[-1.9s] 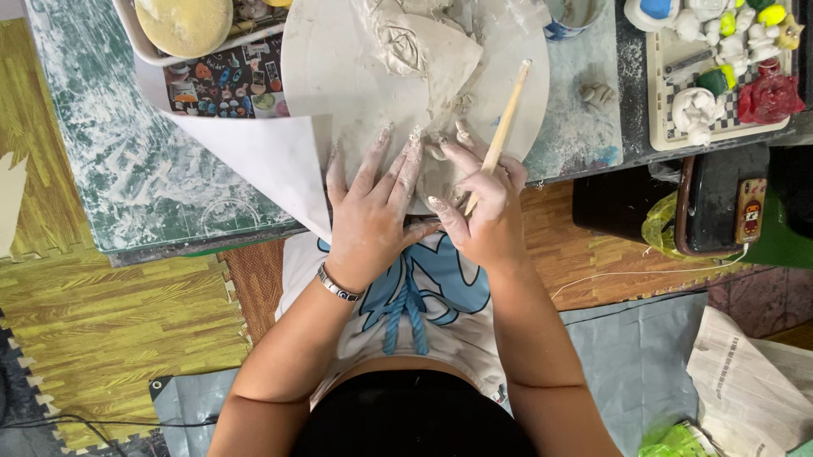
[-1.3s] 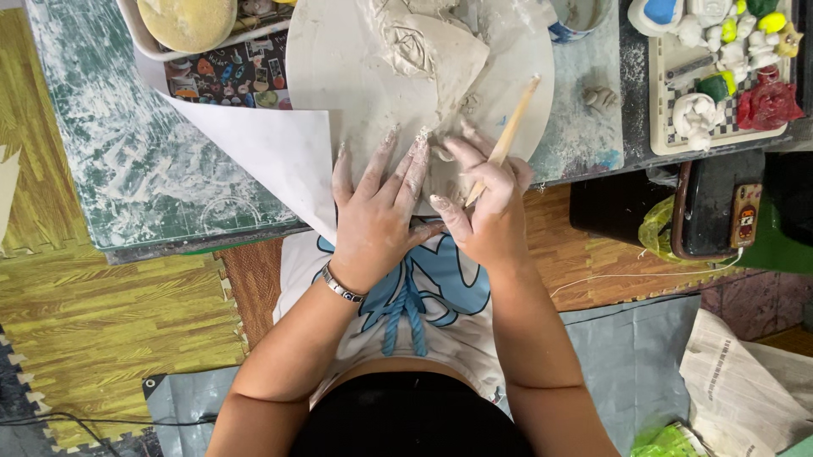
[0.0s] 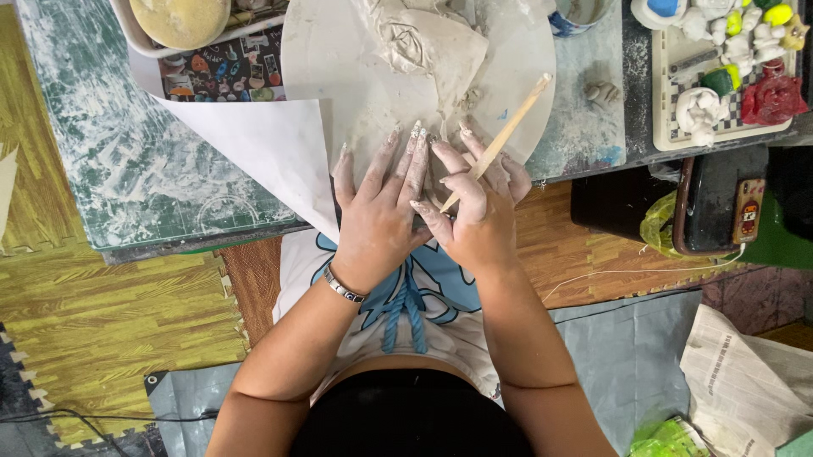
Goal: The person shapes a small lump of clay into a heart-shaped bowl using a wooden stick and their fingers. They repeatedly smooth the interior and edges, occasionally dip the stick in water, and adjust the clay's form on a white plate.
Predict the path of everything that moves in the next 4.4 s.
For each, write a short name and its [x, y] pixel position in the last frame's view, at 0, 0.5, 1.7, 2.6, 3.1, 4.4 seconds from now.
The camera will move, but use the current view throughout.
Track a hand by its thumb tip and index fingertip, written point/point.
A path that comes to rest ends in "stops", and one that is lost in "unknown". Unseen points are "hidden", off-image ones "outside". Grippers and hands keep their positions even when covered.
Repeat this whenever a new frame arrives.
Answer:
wooden sculpting stick: [497, 143] [471, 166] [514, 168] [521, 169] [507, 203] [549, 156]
heart-shaped clay bowl: [433, 178] [420, 184] [439, 191] [451, 183] [463, 180] [465, 184]
left hand: [434, 220]/[420, 142] [428, 208]/[396, 145] [441, 237]/[424, 152] [445, 225]/[423, 150] [430, 219]/[437, 166] [441, 225]/[429, 157]
right hand: [414, 200]/[449, 182] [401, 224]/[431, 206] [426, 206]/[461, 187] [455, 206]/[491, 181] [422, 239]/[463, 223] [450, 223]/[511, 195]

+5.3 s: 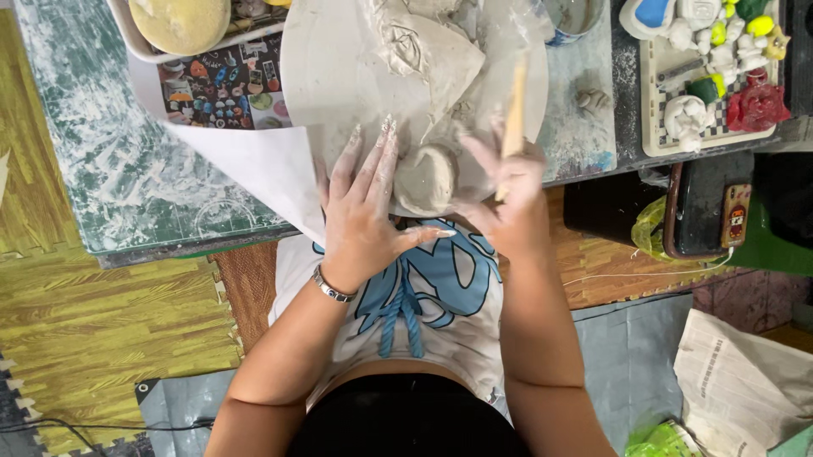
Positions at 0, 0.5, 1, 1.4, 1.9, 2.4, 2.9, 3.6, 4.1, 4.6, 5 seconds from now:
wooden sculpting stick: [513, 127] [501, 107] [550, 181] [505, 190] [510, 188] [525, 192] [513, 198] [510, 215] [502, 214] [536, 169] [567, 143]
heart-shaped clay bowl: [426, 180] [422, 181] [421, 182] [422, 182] [423, 182] [420, 184] [422, 183] [422, 184] [422, 184] [401, 181] [400, 180]
left hand: [446, 234]/[388, 137] [440, 224]/[392, 139] [438, 226]/[396, 141] [432, 231]/[397, 136] [430, 228]/[397, 139] [433, 227]/[395, 141] [435, 226]/[395, 140] [434, 227]/[394, 141] [432, 225]/[393, 142] [417, 232]/[354, 117] [413, 230]/[353, 117]
right hand: [450, 196]/[501, 173] [441, 168]/[492, 146] [606, 221]/[579, 189] [523, 177]/[523, 178] [525, 170]/[529, 178] [535, 182]/[541, 185] [526, 182]/[535, 187] [516, 203]/[520, 200] [512, 214]/[520, 204] [568, 153]/[567, 155] [606, 129]/[593, 136]

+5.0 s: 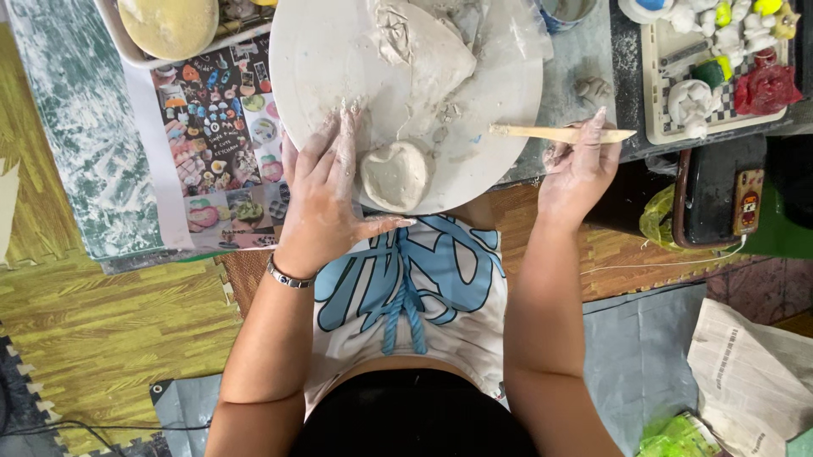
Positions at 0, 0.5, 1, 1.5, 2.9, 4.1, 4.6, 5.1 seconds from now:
wooden sculpting stick: [563, 135] [554, 144] [546, 164] [528, 161] [461, 192] [437, 205] [447, 213] [614, 98]
left hand: [410, 227]/[345, 115] [410, 233]/[345, 114] [401, 235]/[345, 116] [404, 235]/[349, 114] [417, 236]/[357, 163] [369, 190]/[356, 149] [377, 191]/[359, 150] [431, 238]/[358, 153]
right hand: [602, 119]/[589, 126] [581, 153]/[571, 150] [573, 176]/[564, 171] [532, 201]/[533, 195] [406, 226]/[441, 212] [383, 256]/[419, 230] [393, 261]/[427, 237] [619, 164]/[603, 139]

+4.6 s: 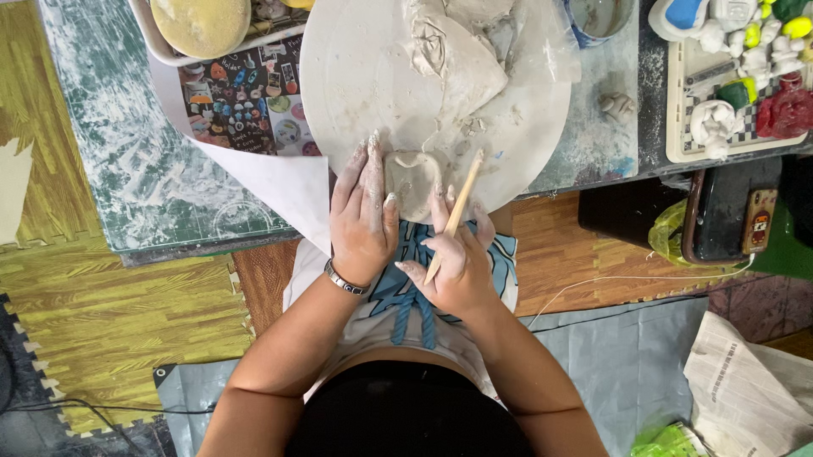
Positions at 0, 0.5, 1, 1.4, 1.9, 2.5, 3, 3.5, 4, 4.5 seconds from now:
wooden sculpting stick: [455, 217] [631, 114] outside outside [461, 238] [452, 264] [522, 208] [498, 223] [498, 215] [508, 218]
heart-shaped clay bowl: [413, 185] [407, 188] [413, 204] [407, 188] [418, 190] stops
left hand: [387, 192]/[372, 150] [437, 242]/[370, 154] [437, 233]/[377, 168] [438, 217]/[371, 152] [426, 239]/[373, 163] [421, 242]/[375, 165] stops
right hand: [398, 261]/[433, 240] [631, 182]/[617, 155] outside outside [457, 278]/[454, 261] [444, 295]/[444, 279] [539, 207]/[533, 198] [503, 205]/[500, 200] [491, 206]/[491, 199] [531, 211]/[523, 201]

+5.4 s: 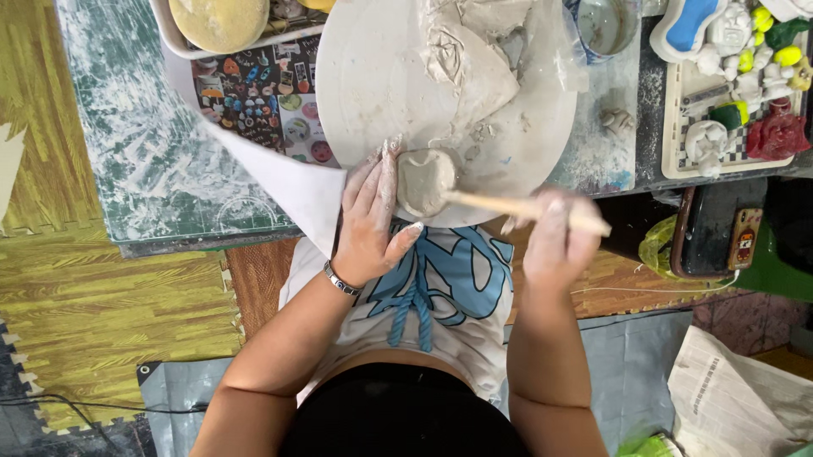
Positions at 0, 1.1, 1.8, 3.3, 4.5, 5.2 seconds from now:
wooden sculpting stick: [527, 209] [537, 200] [507, 224] [498, 176] [498, 176] [500, 185]
left hand: [423, 226]/[388, 153] [423, 226]/[380, 147] [441, 226]/[388, 156] [441, 193]/[440, 148] [435, 190]/[438, 151] [411, 186]/[421, 144]
right hand: [558, 207]/[552, 209] [573, 205]/[561, 195] [504, 212]/[508, 206] [418, 216]/[465, 192] [416, 211]/[465, 184] [410, 205]/[465, 186]

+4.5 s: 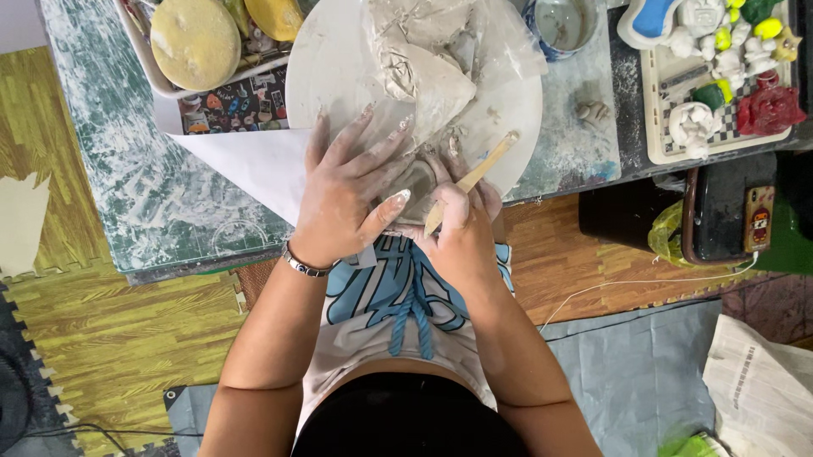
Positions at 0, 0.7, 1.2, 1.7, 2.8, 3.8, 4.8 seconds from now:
wooden sculpting stick: [470, 182] [472, 190] [501, 194] [482, 193] [484, 239] [478, 219] [480, 233]
left hand: [406, 200]/[409, 164] [384, 199]/[391, 159] [400, 220]/[393, 158] [403, 214]/[396, 156] [381, 211]/[386, 151] [409, 226]/[386, 148] [401, 226]/[387, 150]
right hand: [397, 223]/[437, 192] [391, 217]/[437, 195] [456, 200]/[482, 189] [424, 213]/[451, 204] [419, 264]/[452, 248] [417, 237]/[444, 228] [414, 253]/[448, 242]

